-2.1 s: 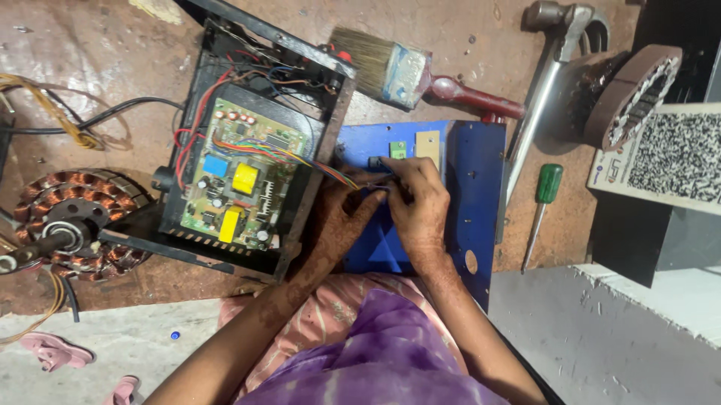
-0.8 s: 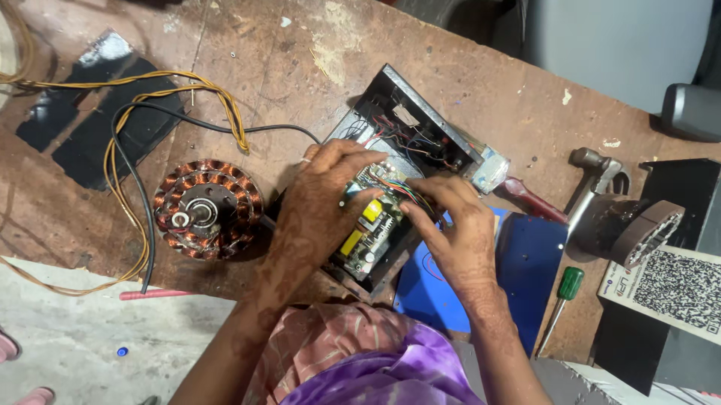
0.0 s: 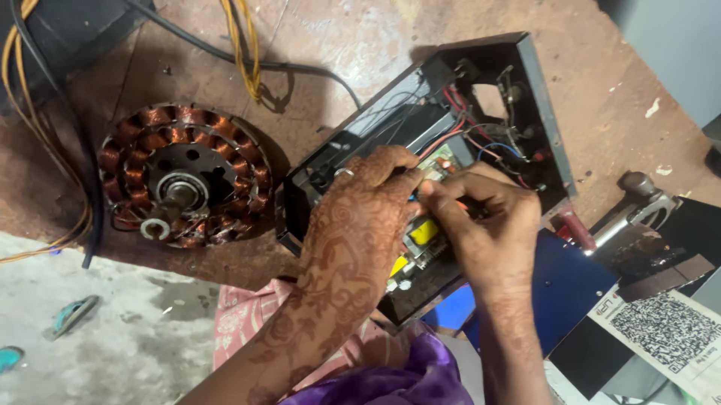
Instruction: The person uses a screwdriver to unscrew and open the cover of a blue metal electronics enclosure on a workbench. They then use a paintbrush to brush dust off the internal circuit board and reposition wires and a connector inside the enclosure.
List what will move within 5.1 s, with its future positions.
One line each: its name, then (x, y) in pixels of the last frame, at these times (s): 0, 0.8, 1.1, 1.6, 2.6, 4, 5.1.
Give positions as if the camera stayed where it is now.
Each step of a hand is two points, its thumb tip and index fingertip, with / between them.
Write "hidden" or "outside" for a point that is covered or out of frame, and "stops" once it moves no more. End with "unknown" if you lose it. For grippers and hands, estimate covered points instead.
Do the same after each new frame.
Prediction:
white connector with multicolored wires: hidden (425, 204) (463, 201) (493, 233) (464, 295) (446, 308) (387, 195)
left hand: (415, 206)/(419, 176) (400, 212)/(416, 168) (412, 215)/(415, 170) (409, 187)/(403, 168) (494, 330)/(518, 315) (471, 355)/(502, 350) (437, 238)/(429, 225)
right hand: (426, 189)/(431, 199) (434, 219)/(437, 220) (461, 221)/(465, 217) (488, 248)/(483, 237) (491, 329)/(458, 269) (486, 345)/(482, 326) (525, 257)/(542, 249)

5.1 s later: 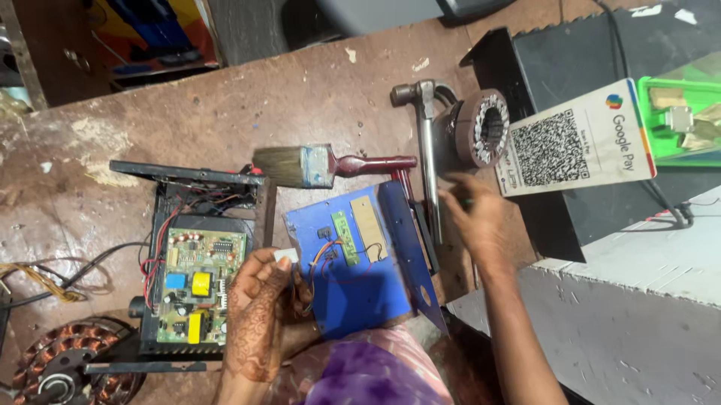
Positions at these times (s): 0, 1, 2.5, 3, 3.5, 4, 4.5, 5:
white connector with multicolored wires: (286, 256) (327, 310) hidden (305, 247) (320, 275) (338, 275) (328, 263) (262, 215)
wide paintbrush with dark red handle: (329, 166) (420, 142) (381, 271) (420, 261) (298, 210) (176, 264) (234, 195) (318, 107)
left hand: (287, 262)/(287, 256) (317, 309)/(320, 298) (301, 260)/(294, 245) (301, 255)/(295, 238) (316, 283)/(310, 266) (335, 283)/(332, 268) (322, 274)/(322, 260) (267, 223)/(265, 214)
right hand: (441, 195)/(447, 177) (474, 197)/(473, 198) (462, 267)/(449, 225) (501, 250)/(472, 224) (424, 190)/(397, 157) (332, 165)/(272, 186) (363, 126)/(318, 133) (384, 120)/(376, 94)

